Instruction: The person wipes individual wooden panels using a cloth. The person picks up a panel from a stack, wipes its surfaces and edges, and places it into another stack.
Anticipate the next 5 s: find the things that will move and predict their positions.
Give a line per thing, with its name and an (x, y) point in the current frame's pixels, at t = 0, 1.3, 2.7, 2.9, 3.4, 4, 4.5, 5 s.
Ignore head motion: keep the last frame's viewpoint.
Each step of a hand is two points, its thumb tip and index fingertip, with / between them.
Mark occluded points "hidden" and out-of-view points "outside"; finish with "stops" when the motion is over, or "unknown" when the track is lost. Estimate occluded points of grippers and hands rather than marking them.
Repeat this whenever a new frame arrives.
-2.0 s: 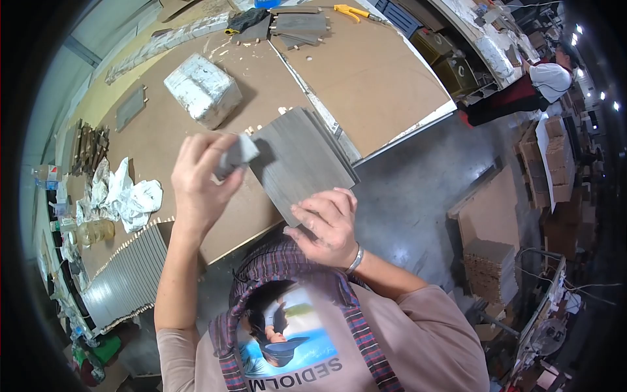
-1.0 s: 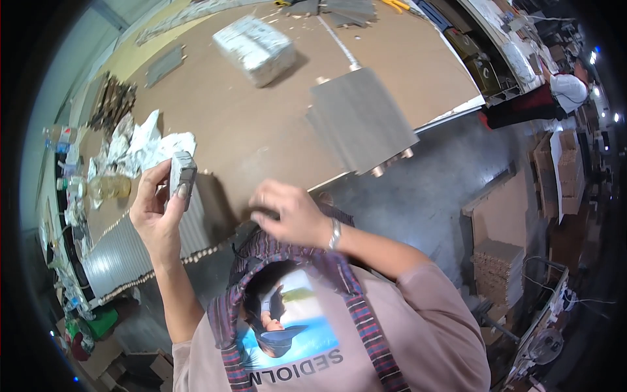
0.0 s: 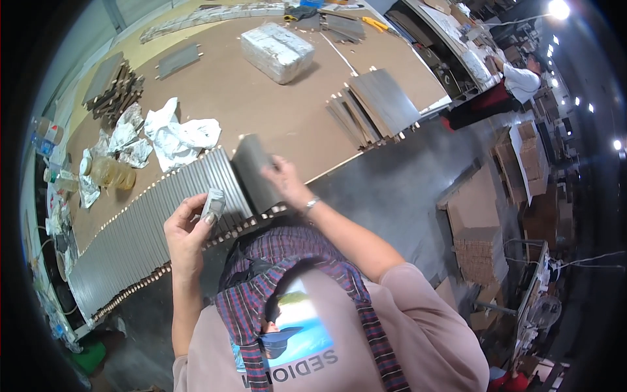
small grey sponge-like wiping pad: (213, 206) (239, 182) (282, 172) (287, 169) (335, 143) (339, 196) (263, 115) (276, 172)
grey wooden panel with dowels: (257, 173) (263, 175) (322, 131) (321, 131) (302, 125) (304, 155) (299, 169) (313, 172)
left hand: (208, 217)/(207, 196) (234, 185)/(235, 180) (269, 187)/(277, 158) (273, 183)/(282, 155) (328, 159)/(321, 126) (322, 208)/(333, 178) (260, 127)/(258, 103) (268, 186)/(267, 161)
right hand: (260, 171)/(262, 160) (265, 177)/(260, 168) (358, 110)/(318, 104) (361, 111)/(317, 105) (328, 175)/(292, 144) (340, 131)/(297, 131) (324, 141)/(288, 145) (333, 160)/(310, 157)

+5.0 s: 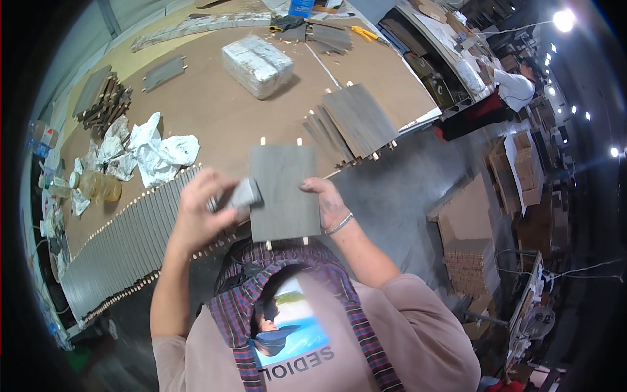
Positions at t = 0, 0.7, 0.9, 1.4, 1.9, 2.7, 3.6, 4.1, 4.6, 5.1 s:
small grey sponge-like wiping pad: (242, 195) (251, 170) (263, 177) (277, 175) (264, 159) (235, 152) (225, 197) (221, 207) (194, 219) (194, 226)
grey wooden panel with dowels: (284, 192) (279, 186) (288, 197) (299, 187) (279, 201) (266, 204) (291, 167) (379, 110) (360, 119) (360, 119)
grey wooden panel with dowels: hidden hidden hidden hidden hidden hidden hidden hidden (217, 204) (243, 191)
left hand: (235, 209)/(233, 183) (241, 171)/(255, 150) (255, 174)/(266, 158) (274, 187)/(273, 161) (264, 169)/(261, 150) (232, 163)/(232, 145) (220, 210)/(219, 184) (216, 221)/(213, 195) (191, 233)/(184, 209) (193, 242)/(185, 216)
right hand: (303, 180)/(281, 177) (289, 160)/(270, 159) (298, 171)/(267, 171) (316, 207)/(294, 173) (292, 220)/(277, 177) (288, 188)/(279, 171) (309, 156)/(307, 143) (371, 103)/(374, 65) (208, 199)/(223, 191) (249, 187)/(246, 177)

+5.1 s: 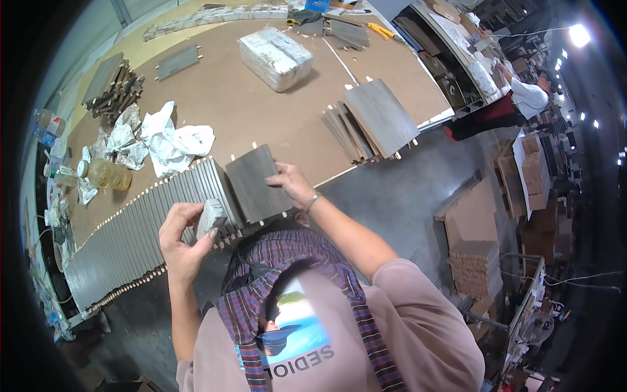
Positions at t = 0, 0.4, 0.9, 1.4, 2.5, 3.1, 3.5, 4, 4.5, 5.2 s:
small grey sponge-like wiping pad: (211, 219) (303, 213) (239, 180) (286, 140) (299, 195) (291, 180) (305, 207) (286, 158) (283, 158) (244, 186)
grey wooden panel with dowels: (259, 184) (287, 163) (304, 161) (299, 180) (299, 174) (285, 197) (291, 180) (290, 202) (291, 203) (299, 181)
left hand: (209, 234)/(201, 208) (288, 227)/(298, 200) (234, 196)/(232, 170) (283, 152)/(275, 130) (288, 208)/(296, 182) (279, 191)/(285, 165) (292, 211)/(296, 185) (275, 165)/(272, 141) (278, 173)/(278, 147) (238, 182)/(250, 166)
right hand: (265, 180)/(261, 170) (300, 154)/(297, 142) (316, 159)/(318, 147) (299, 184)/(303, 171) (314, 151)/(283, 154) (297, 156)/(269, 163) (312, 156)/(277, 157) (307, 165)/(277, 172) (302, 167)/(276, 171) (331, 152)/(292, 149)

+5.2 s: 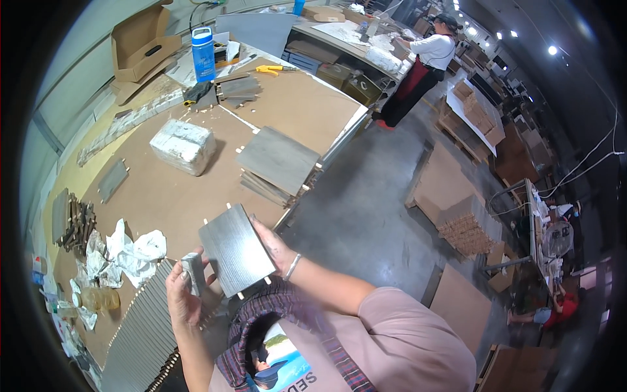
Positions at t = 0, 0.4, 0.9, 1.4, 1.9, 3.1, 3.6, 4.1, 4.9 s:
small grey sponge-like wiping pad: (194, 273) (175, 267) (207, 253) (224, 245) (214, 256) (180, 214) (220, 281) (176, 262) (147, 311)
grey wooden panel with dowels: (236, 250) (223, 245) (235, 244) (239, 253) (242, 236) (230, 266) (242, 255) (270, 177) (277, 157)
left hand: (185, 273)/(193, 254) (158, 267)/(175, 246) (191, 251)/(207, 232) (225, 252)/(214, 234) (216, 265)/(203, 246) (183, 224)/(174, 206) (215, 293)/(205, 270) (179, 273)/(168, 254) (151, 318)/(135, 304)
right hand: (250, 214)/(219, 225) (238, 220)/(227, 226) (237, 218)/(220, 232) (252, 257)/(222, 243) (264, 199)/(223, 212) (235, 220)/(208, 236) (251, 211)/(210, 228) (253, 168)/(252, 142) (196, 275)/(201, 273)

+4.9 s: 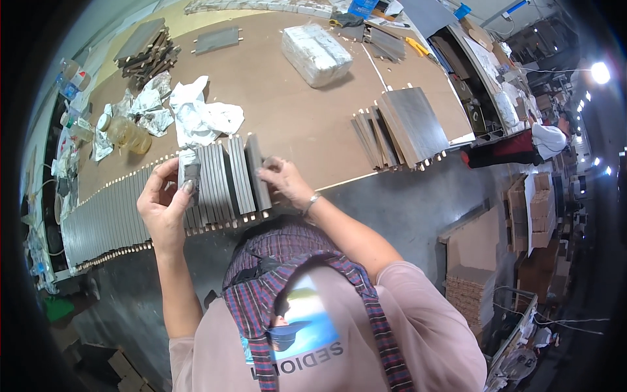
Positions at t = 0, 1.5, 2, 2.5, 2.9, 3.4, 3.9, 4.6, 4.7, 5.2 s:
small grey sponge-like wiping pad: (189, 173) (333, 152) (298, 136) (320, 193) (276, 170) (312, 186) (318, 153) (284, 182) (271, 144) (256, 161)
grey wooden panel with dowels: (258, 173) (331, 173) (325, 172) (343, 147) (333, 157) (332, 175) (325, 183) (319, 180) (311, 189) (353, 156)
left hand: (188, 184)/(179, 159) (331, 158)/(322, 134) (300, 141)/(289, 124) (311, 202)/(314, 178) (273, 167)/(280, 152) (313, 184)/(315, 171) (320, 159)/(312, 138) (272, 192)/(278, 165) (264, 153)/(267, 131) (251, 173)/(252, 149)
right hand: (258, 171)/(261, 172) (319, 186)/(320, 157) (321, 188)/(327, 161) (358, 149)/(351, 138) (338, 165)/(337, 149) (359, 162)/(321, 155) (327, 203)/(310, 162) (335, 166)/(319, 152) (330, 172)/(314, 154) (328, 148)/(333, 124)

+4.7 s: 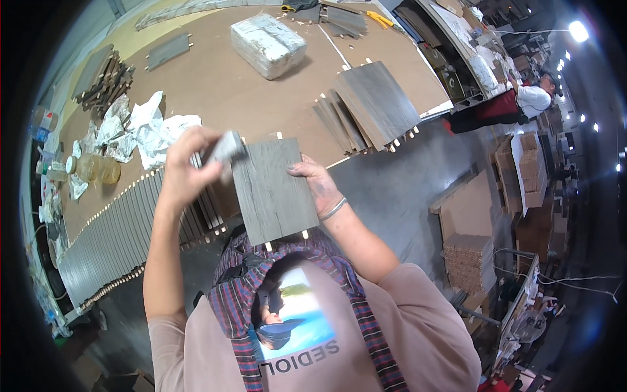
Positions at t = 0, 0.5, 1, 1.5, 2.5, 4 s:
small grey sponge-like wiping pad: (225, 152) (213, 173) (164, 209) (198, 200) (286, 202) (264, 130)
grey wooden panel with dowels: (274, 190) (320, 145) (314, 140) stops
grey wooden panel with dowels: hidden hidden (214, 188) (215, 194) (275, 148) (271, 179)
left hand: (219, 163)/(219, 139) (210, 187)/(207, 162) (167, 219)/(158, 198) (194, 205)/(195, 184) (274, 214)/(277, 186) (258, 145)/(262, 116)
right hand: (292, 168)/(275, 152) (293, 140)/(295, 114) (212, 181)/(215, 171) (214, 191)/(217, 169) (313, 132)/(272, 129) (292, 155)/(255, 160)

